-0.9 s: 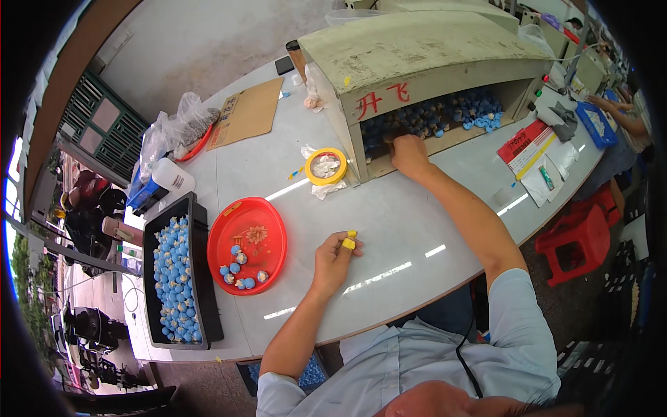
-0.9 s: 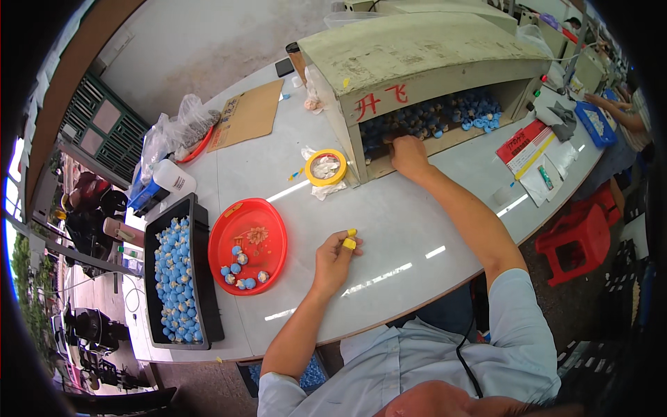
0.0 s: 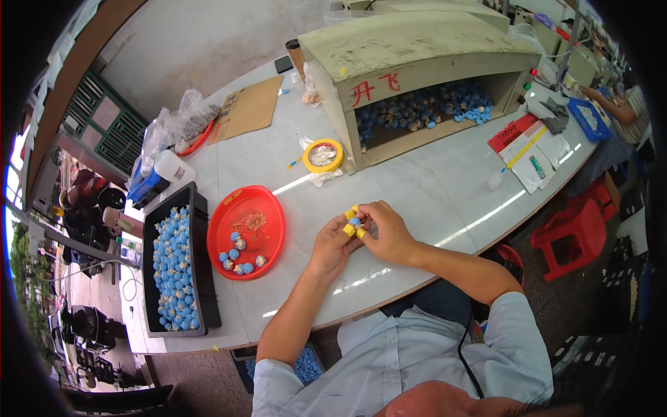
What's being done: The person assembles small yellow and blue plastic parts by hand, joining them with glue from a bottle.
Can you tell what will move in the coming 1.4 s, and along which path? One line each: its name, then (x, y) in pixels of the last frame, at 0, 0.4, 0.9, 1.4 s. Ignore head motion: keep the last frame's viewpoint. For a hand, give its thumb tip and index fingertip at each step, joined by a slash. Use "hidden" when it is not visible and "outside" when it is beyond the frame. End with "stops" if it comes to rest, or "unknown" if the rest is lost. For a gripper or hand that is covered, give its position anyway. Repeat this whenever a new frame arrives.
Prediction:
small translucent glue bottle with blue tip: (495, 180) (495, 180) (444, 196) (409, 249)
small round blue plastic part: (355, 222) (352, 227) (370, 240) (373, 251)
left hand: (352, 222)/(358, 212) (347, 222)/(350, 218) (371, 244)/(372, 231) (375, 255)/(376, 243)
right hand: (362, 231)/(360, 206) (488, 197)/(511, 185) (438, 202)/(442, 191) (402, 253)/(405, 238)

